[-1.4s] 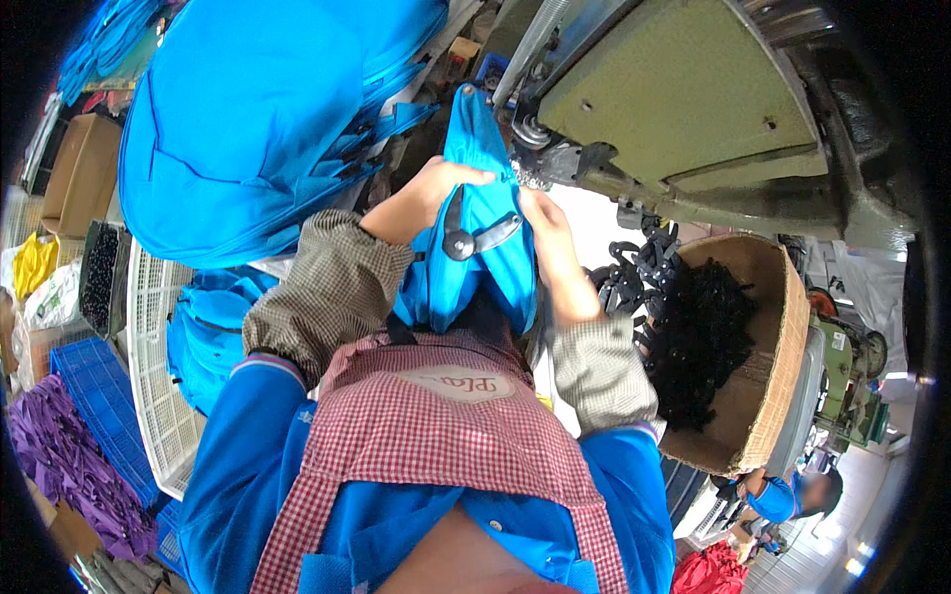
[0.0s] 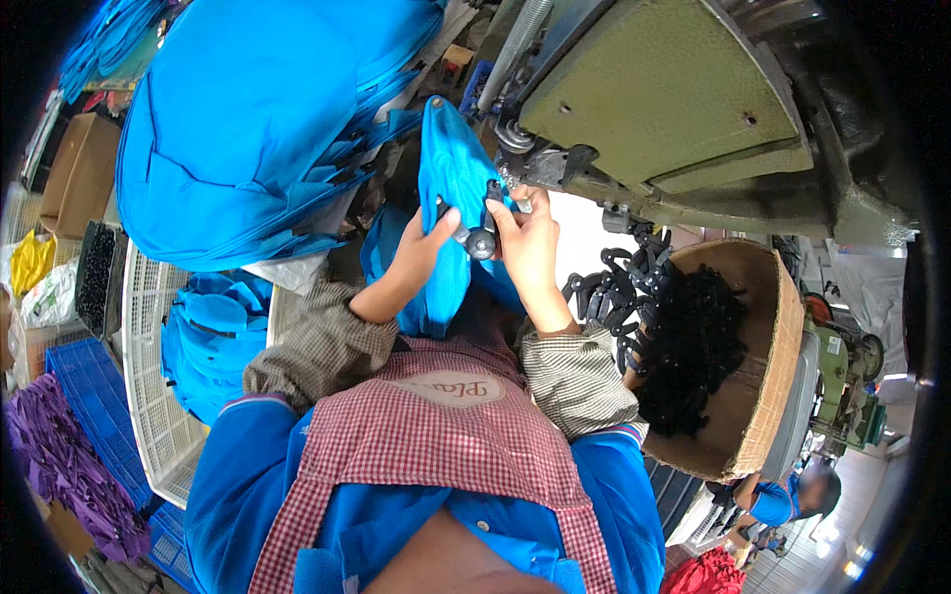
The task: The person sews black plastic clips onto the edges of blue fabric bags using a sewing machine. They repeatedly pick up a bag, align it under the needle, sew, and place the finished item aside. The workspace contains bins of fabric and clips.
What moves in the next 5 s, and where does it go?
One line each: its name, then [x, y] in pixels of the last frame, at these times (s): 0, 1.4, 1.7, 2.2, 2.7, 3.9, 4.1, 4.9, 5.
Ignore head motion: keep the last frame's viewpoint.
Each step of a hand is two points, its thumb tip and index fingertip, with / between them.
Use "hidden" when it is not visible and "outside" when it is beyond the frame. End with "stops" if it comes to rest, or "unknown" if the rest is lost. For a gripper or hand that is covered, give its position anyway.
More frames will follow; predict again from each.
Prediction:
blue fabric bag: hidden hidden hidden [227, 441] [435, 301] [473, 261] [487, 246] [465, 257] [463, 258]
black hinged plastic clip: hidden hidden hidden hidden hidden hidden [589, 293] [550, 226] [541, 222]
left hand: [455, 213]/[458, 203] [247, 294]/[239, 280] [222, 203]/[219, 190] [139, 560]/[118, 530] [453, 293]/[442, 275] [479, 213]/[478, 214] [471, 212]/[474, 215] [448, 203]/[458, 196] [449, 204]/[459, 200]
right hand: [489, 205]/[511, 201] [526, 175]/[521, 170] [516, 173]/[518, 170] [501, 164]/[495, 165] [525, 281]/[504, 256] [514, 194]/[516, 182] [606, 289]/[608, 288] [554, 230]/[558, 224] [549, 220]/[548, 221]

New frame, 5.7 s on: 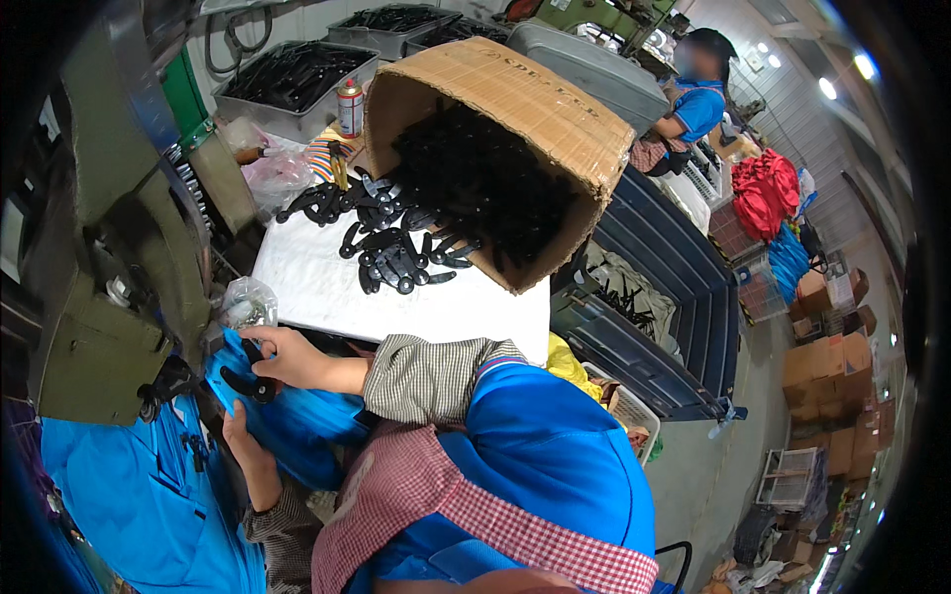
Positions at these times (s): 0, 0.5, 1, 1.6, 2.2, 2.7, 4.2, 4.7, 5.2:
blue fabric bag: [290, 416] [288, 411] [294, 412] [290, 401] [278, 435] [278, 440] [278, 397] [277, 409] [277, 411]
black hinged plastic clip: [256, 379] [277, 381] [273, 391] [311, 435] [318, 475] [293, 473] [265, 406] [265, 415] [262, 401]
left hand: [238, 400]/[243, 382] [249, 395]/[255, 384] [245, 388]/[257, 376] [288, 411]/[294, 394] [294, 446]/[282, 431] [265, 453]/[253, 442] [227, 369]/[224, 357] [224, 376]/[228, 368] [251, 395]/[255, 388]
right hand: [259, 371]/[242, 337] [264, 361]/[255, 337] [263, 351]/[261, 334] [264, 332]/[258, 324] [254, 331]/[257, 320] [218, 371]/[226, 373] [241, 353]/[244, 361] [239, 355]/[233, 337] [249, 381]/[272, 380]

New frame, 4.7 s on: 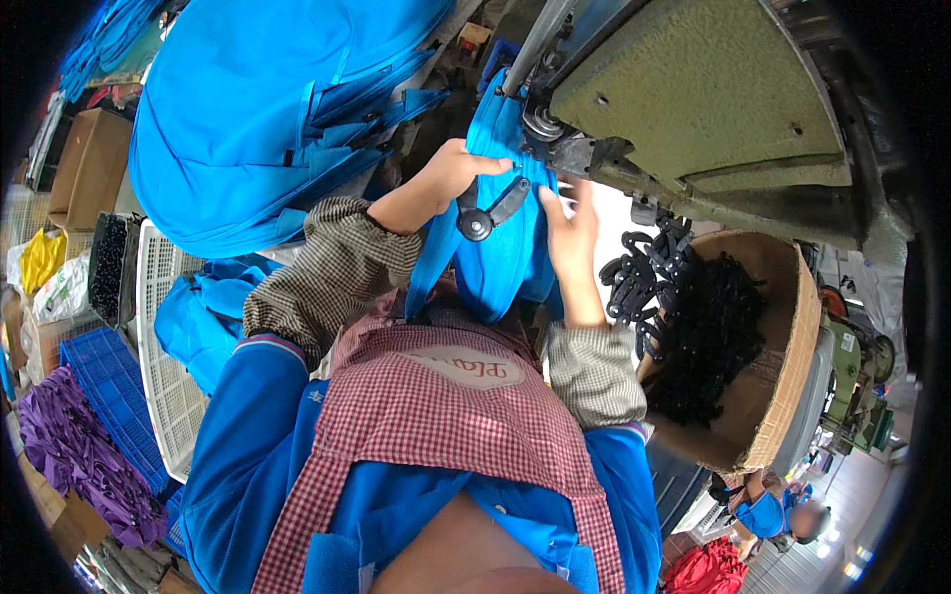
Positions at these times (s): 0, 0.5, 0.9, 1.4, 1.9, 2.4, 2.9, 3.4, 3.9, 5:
blue fabric bag: [493, 238] [491, 238] [497, 241] [441, 238] [411, 280] [405, 309] [474, 332] [477, 336] [474, 336] [486, 329]
black hinged plastic clip: [477, 221] [496, 217] [486, 215] [417, 261] [293, 251] hidden hidden hidden hidden hidden
left hand: [508, 164]/[512, 163] [507, 208]/[511, 206] [503, 201]/[506, 201] [422, 249]/[424, 224] [293, 237]/[313, 210] [262, 323]/[240, 302] [422, 343]/[418, 305] [464, 355]/[464, 327] [460, 353]/[455, 319] [482, 349]/[487, 301]
right hand: [548, 184]/[560, 169] [512, 196]/[517, 219] [541, 162]/[544, 150] [500, 147]/[503, 152] [534, 195]/[525, 195] [514, 330]/[485, 316] [461, 393]/[463, 376] [489, 372]/[495, 349] [482, 383]/[488, 376] [491, 368]/[499, 356]

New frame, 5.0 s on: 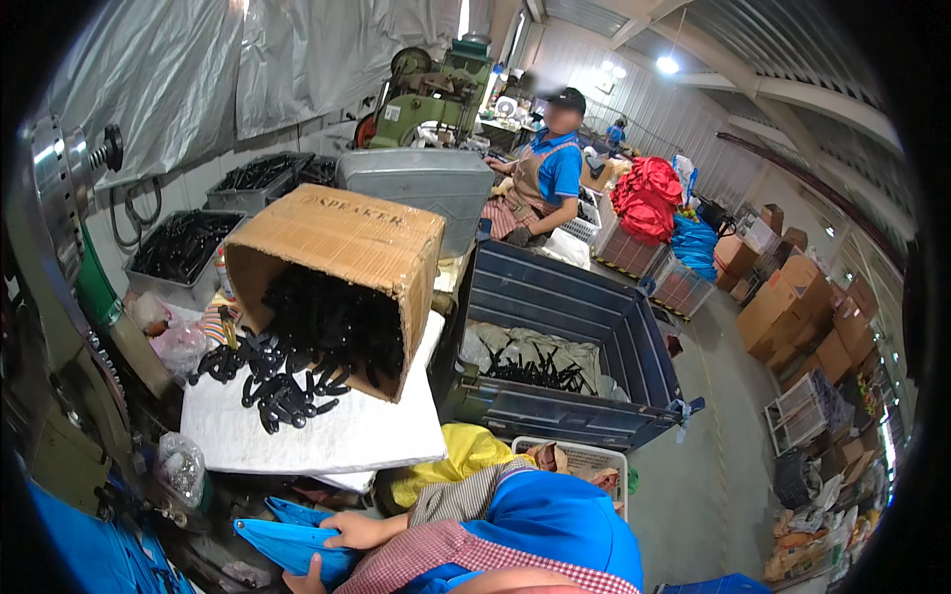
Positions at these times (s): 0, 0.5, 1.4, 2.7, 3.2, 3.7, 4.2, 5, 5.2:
blue fabric bag: [297, 544] [287, 497] hidden hidden hidden hidden hidden hidden hidden
left hand: [315, 549]/[282, 536] [309, 532]/[264, 499] unknown
right hand: [326, 544]/[323, 534] [339, 521]/[336, 517] outside outside outside [720, 509]/[716, 513] [715, 392]/[715, 395] [621, 253]/[619, 255] [598, 213]/[595, 213]

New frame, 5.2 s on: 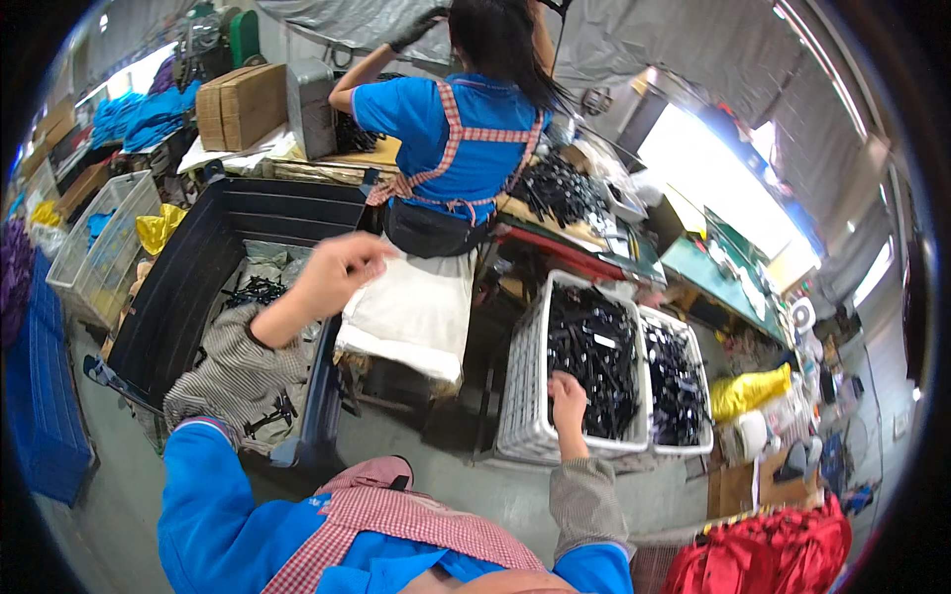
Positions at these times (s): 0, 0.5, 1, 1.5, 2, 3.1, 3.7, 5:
left hand: [381, 265]/[393, 258] [497, 9]/outside [486, 16]/[515, 11] [496, 25]/[476, 33] outside outside outside outside
right hand: [556, 380]/[553, 375] [524, 258]/[519, 256] [579, 143]/[575, 135] [502, 42]/[519, 33] [469, 82]/[470, 67] outside outside outside

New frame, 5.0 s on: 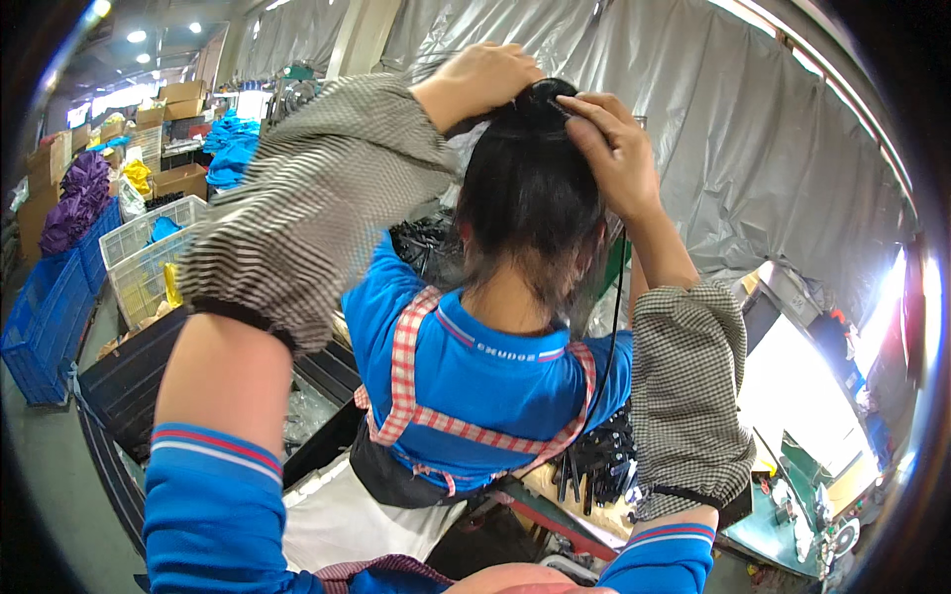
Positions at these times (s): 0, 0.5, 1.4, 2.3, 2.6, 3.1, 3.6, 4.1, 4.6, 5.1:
left hand: [531, 82]/[536, 79] [576, 103]/[592, 93] [568, 125]/[572, 114] [597, 138]/[591, 100] [415, 387]/[430, 371] [302, 552]/[308, 548] outside outside unknown
right hand: [578, 126]/[574, 99] [583, 129]/[564, 100] [576, 135]/[567, 123] [630, 150]/[635, 144] [605, 159]/[611, 150] [546, 175]/[558, 145] outside outside outside unknown

